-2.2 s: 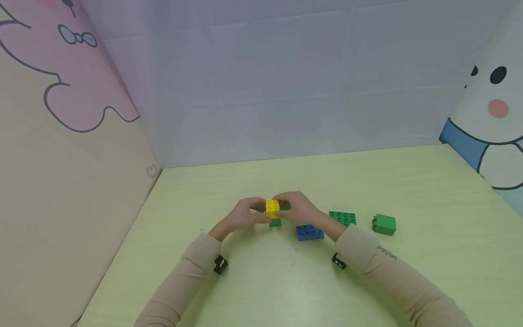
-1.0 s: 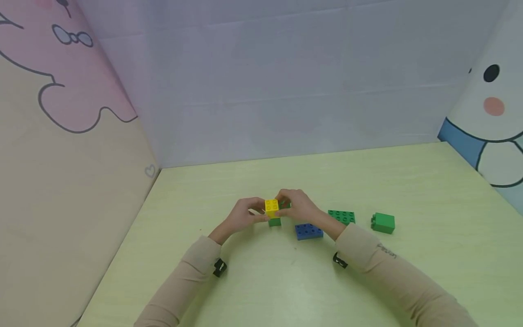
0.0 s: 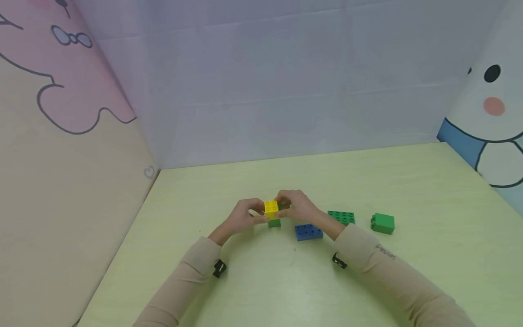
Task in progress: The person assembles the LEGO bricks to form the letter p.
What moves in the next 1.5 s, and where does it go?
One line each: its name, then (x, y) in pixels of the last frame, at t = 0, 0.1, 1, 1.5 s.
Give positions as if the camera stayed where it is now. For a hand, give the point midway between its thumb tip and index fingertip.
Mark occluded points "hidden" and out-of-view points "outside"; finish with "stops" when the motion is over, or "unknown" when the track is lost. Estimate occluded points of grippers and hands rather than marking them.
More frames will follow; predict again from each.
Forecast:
right hand: (273, 211) (273, 211) (280, 205) (286, 204)

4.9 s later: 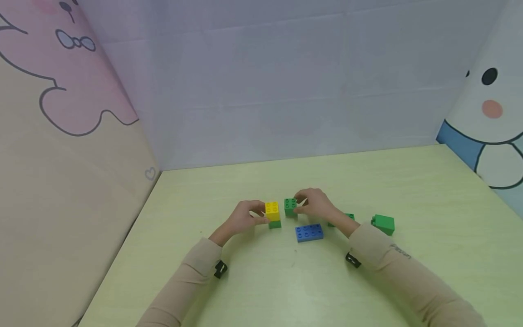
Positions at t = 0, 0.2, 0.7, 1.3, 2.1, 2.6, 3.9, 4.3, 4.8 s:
right hand: (293, 205) (294, 208) (298, 208) (307, 215) (315, 227) (316, 232) (318, 225) stops

